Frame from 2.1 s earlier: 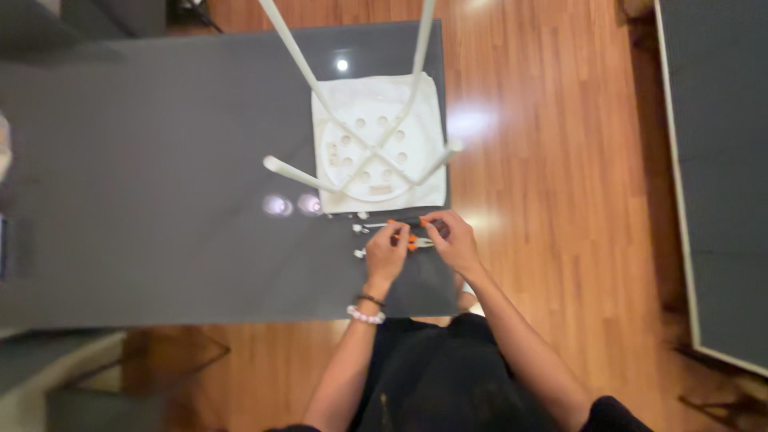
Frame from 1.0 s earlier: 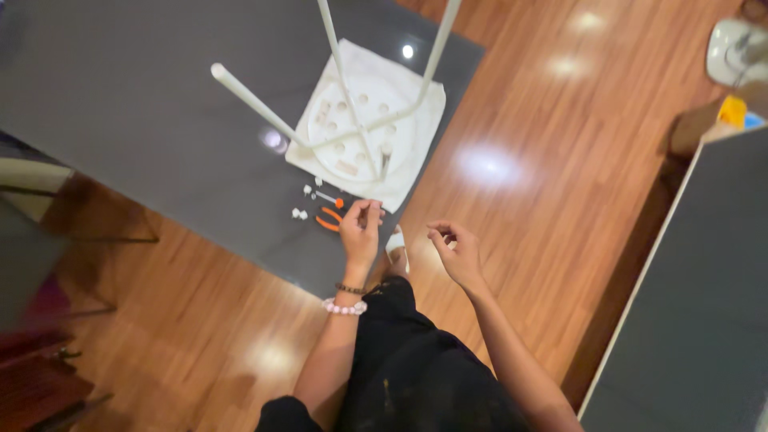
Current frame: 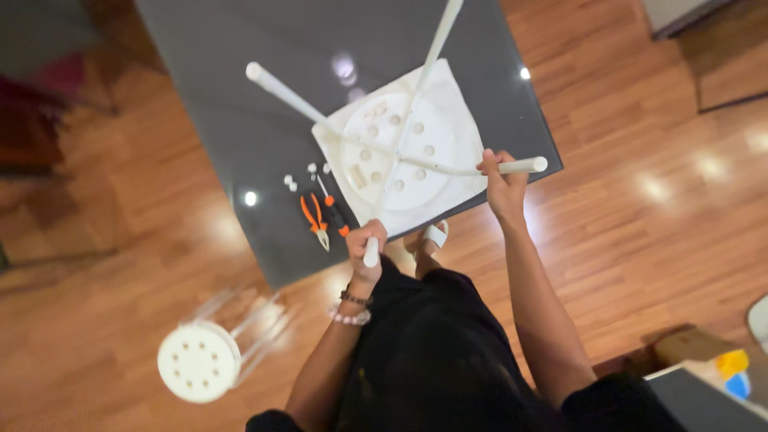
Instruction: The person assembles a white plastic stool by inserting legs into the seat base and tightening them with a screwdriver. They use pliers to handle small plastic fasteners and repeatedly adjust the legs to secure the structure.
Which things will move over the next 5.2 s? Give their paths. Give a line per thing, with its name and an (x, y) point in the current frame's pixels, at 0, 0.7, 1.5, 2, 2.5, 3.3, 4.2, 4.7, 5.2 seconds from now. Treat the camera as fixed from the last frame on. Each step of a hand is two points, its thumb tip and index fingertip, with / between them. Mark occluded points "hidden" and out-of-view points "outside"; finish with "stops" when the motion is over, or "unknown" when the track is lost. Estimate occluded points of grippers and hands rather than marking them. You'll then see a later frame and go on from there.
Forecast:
white U-shaped stool leg frame: (395, 156) (402, 172) (400, 176) (401, 167) (408, 173) (415, 165) stops
white U-shaped stool leg frame: (398, 157) (404, 173) (401, 179) (401, 169) (414, 158) stops
left hand: (371, 247)/(378, 254) (380, 241)/(383, 254) (377, 241)/(388, 240) (358, 235)/(370, 248) (358, 245)/(383, 246) (407, 226)/(405, 250) (413, 220)/(415, 244) (415, 223)/(416, 246) (422, 221)/(418, 246)
right hand: (484, 156)/(483, 171) (494, 157)/(495, 182) (495, 171)/(495, 195) (487, 181)/(490, 185) (439, 171)/(442, 161) (418, 146)/(436, 152) (417, 148)/(434, 152) (417, 140)/(437, 147) (416, 145)/(431, 153)

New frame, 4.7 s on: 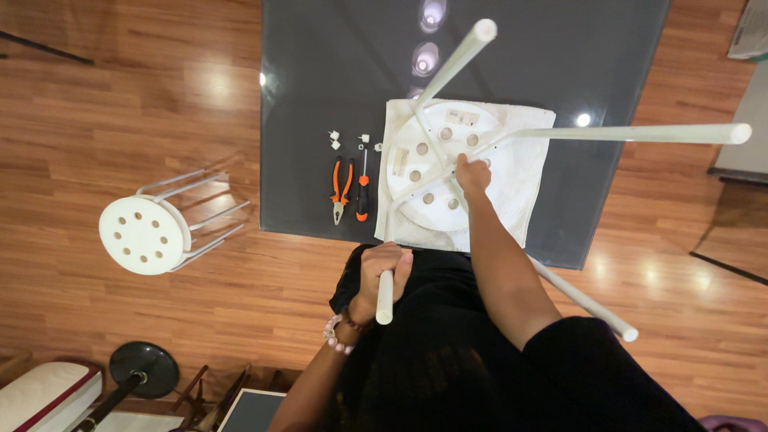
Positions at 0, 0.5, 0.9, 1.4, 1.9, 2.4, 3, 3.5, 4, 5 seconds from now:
white U-shaped stool leg frame: (446, 169) (445, 171) (447, 168) (450, 165) (446, 166) (453, 168) (446, 171) (453, 192) (465, 245) (482, 261)
left hand: (409, 251)/(396, 271) (417, 252)/(399, 271) (419, 258)/(397, 272) (421, 259)/(399, 273) (418, 261)/(396, 274) (431, 266)/(405, 278) (409, 283)/(384, 296) (284, 256)/(291, 274) (232, 194)/(244, 224) (311, 230)/(267, 249)
right hand: (461, 150)/(473, 167) (456, 155)/(465, 169) (413, 181)/(423, 194) (415, 178)/(421, 192) (406, 180)/(412, 191) (415, 172)/(433, 182) (447, 157)/(445, 167) (500, 149)/(498, 173) (540, 190)/(533, 224) (501, 191)/(517, 224)

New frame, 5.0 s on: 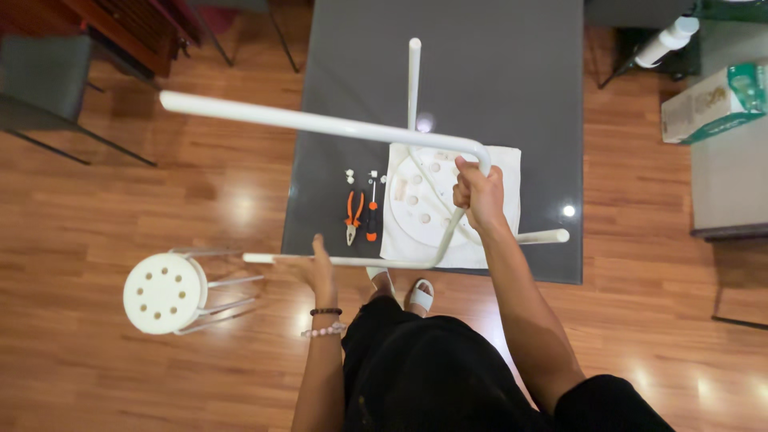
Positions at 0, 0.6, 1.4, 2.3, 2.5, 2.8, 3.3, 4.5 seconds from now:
white U-shaped stool leg frame: (456, 218) (420, 277) (342, 235) (351, 189) (355, 182) (360, 179) stops
white U-shaped stool leg frame: (436, 192) (436, 192) (436, 192) (439, 194) (436, 199) (433, 203) (441, 209) (438, 203)
left hand: (317, 236)/(277, 257) (375, 186)/(393, 214) (278, 173)/(297, 213) (286, 163)/(307, 198) (293, 159)/(315, 192) (301, 155)/(320, 190) (298, 153)/(318, 187) (306, 149)/(325, 185)
right hand: (461, 159)/(477, 184) (411, 231)/(419, 239) (407, 208)/(402, 210) (439, 200)/(446, 189) (434, 204)/(443, 193) (428, 211)/(443, 195) (436, 211)/(444, 202) (428, 202)/(429, 191)

